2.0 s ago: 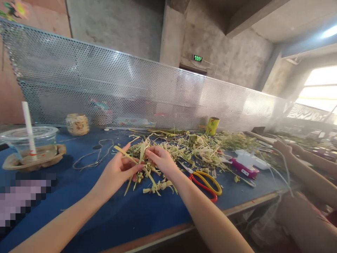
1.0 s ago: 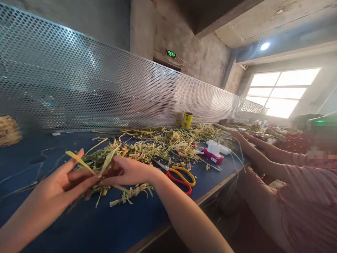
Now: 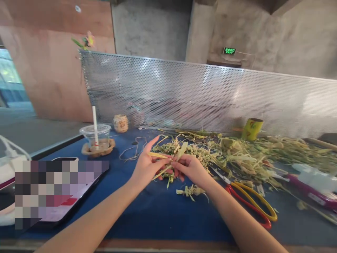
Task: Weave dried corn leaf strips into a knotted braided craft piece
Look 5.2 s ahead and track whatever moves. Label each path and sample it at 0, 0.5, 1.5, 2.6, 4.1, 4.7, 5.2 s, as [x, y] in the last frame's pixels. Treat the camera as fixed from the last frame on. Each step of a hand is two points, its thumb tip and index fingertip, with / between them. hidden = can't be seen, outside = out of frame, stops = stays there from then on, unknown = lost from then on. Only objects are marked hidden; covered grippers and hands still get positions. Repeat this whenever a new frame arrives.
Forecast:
partly woven corn leaf strips: [172, 160] [174, 161] [174, 162] [164, 156] [167, 158] [170, 158] [169, 161]
left hand: [171, 157]/[157, 136] [176, 167]/[167, 148] [180, 166]/[168, 139] [167, 154]/[159, 144] [168, 157]/[161, 147] [174, 160]/[164, 140] [169, 157]/[162, 145]
right hand: [170, 163]/[171, 166] [172, 162]/[174, 164] [176, 156]/[170, 156] [169, 169]/[165, 172] [174, 172]/[169, 163] [175, 157]/[185, 158] [179, 167]/[169, 169]

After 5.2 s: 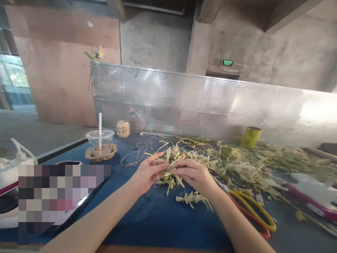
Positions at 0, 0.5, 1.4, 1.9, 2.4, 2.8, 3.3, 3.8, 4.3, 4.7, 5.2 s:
partly woven corn leaf strips: [170, 167] [174, 165] [172, 165] [176, 166] [176, 166] [173, 174] [176, 170] [177, 170] [178, 170] [178, 171] [177, 166]
left hand: [170, 163]/[163, 152] [174, 164]/[162, 144] [174, 163]/[164, 148] [176, 169]/[167, 149] [177, 169]/[168, 149] [178, 168]/[167, 149] [175, 169]/[167, 149] [178, 177]/[170, 151] [177, 172]/[158, 141] [174, 170]/[152, 138] [176, 168]/[151, 141]
right hand: [179, 173]/[170, 174] [176, 165]/[175, 168] [180, 166]/[175, 167] [177, 167]/[169, 157] [179, 163]/[173, 159] [175, 172]/[172, 176] [180, 167]/[179, 158] [181, 171]/[179, 159] [173, 179]/[174, 161] [172, 174]/[176, 173] [186, 157]/[186, 162]

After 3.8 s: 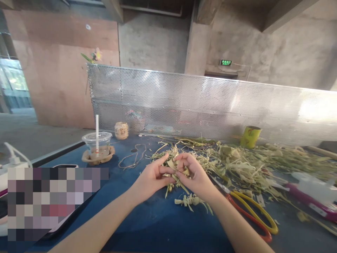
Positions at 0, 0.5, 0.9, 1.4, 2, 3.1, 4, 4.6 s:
partly woven corn leaf strips: [175, 171] [176, 172] [176, 173] [175, 168] [174, 171] [173, 166] [170, 168] [170, 167]
left hand: [176, 179]/[168, 152] [174, 174]/[156, 142] [172, 172]/[149, 139] [174, 170]/[149, 143] [172, 166]/[161, 149] [173, 167]/[153, 144] [165, 160]/[142, 142] [165, 159]/[137, 137]
right hand: [178, 172]/[177, 161] [170, 182]/[171, 163] [170, 176]/[174, 175] [184, 158]/[184, 163] [169, 177]/[173, 175] [180, 162]/[183, 159] [174, 173]/[179, 180] [168, 171]/[162, 166]

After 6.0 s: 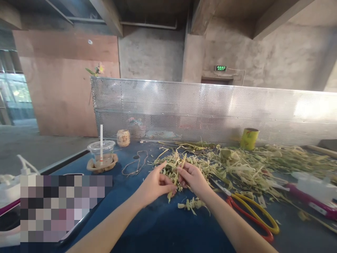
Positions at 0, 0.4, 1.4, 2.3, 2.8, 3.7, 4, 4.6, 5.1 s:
partly woven corn leaf strips: [177, 176] [174, 175] [176, 179] [169, 172] [171, 178] [174, 176] [176, 176] [173, 175] [168, 172]
left hand: [178, 186]/[165, 160] [176, 175]/[157, 151] [182, 180]/[164, 157] [168, 165]/[152, 149] [172, 171]/[159, 148] [175, 179]/[161, 156] [176, 179]/[162, 164] [176, 178]/[160, 150] [171, 172]/[153, 146]
right hand: [178, 165]/[179, 171] [176, 168]/[177, 172] [181, 164]/[184, 172] [176, 176]/[172, 179] [171, 178]/[173, 183] [173, 175]/[175, 177] [173, 170]/[176, 174] [177, 167]/[173, 162] [177, 174]/[173, 159]

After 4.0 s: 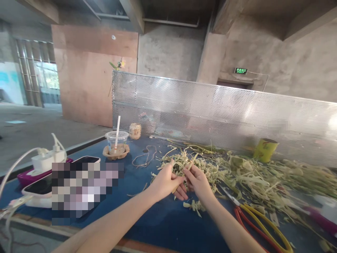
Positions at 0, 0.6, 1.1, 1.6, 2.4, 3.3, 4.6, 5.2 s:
partly woven corn leaf strips: [184, 174] [182, 173] [178, 169] [181, 173] [183, 177] [185, 176] [182, 175] [177, 168]
left hand: [184, 177]/[171, 160] [185, 176]/[171, 147] [181, 169]/[164, 142] [185, 173]/[167, 152] [185, 178]/[159, 145] [186, 182]/[170, 153] [184, 176]/[168, 148] [181, 166]/[166, 152]
right hand: [182, 168]/[184, 173] [187, 165]/[182, 160] [186, 172]/[183, 157] [184, 170]/[180, 171] [183, 177]/[179, 174] [186, 168]/[187, 171] [187, 170]/[187, 156] [184, 181]/[177, 174]

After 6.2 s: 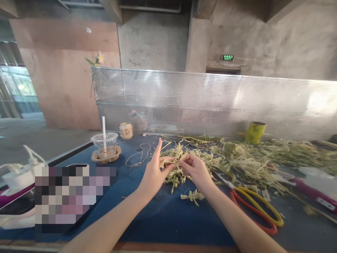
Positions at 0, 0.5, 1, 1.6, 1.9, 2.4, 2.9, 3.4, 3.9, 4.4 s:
partly woven corn leaf strips: [176, 163] [170, 163] [172, 167] [175, 169] [176, 167] [171, 169] [174, 166] [175, 171] [174, 169] [175, 167]
left hand: [176, 165]/[160, 139] [171, 161]/[153, 147] [175, 168]/[155, 155] [178, 170]/[157, 147] [179, 169]/[160, 152] [179, 170]/[158, 150] [176, 164]/[161, 150] [179, 174]/[169, 153] [179, 172]/[167, 153] [179, 176]/[167, 149]
right hand: [179, 161]/[184, 163] [182, 163]/[177, 156] [177, 172]/[173, 174] [175, 167]/[180, 166] [178, 165]/[180, 167] [181, 170]/[171, 166] [184, 169]/[173, 168] [182, 171]/[173, 172] [184, 171]/[176, 173] [183, 170]/[179, 175]

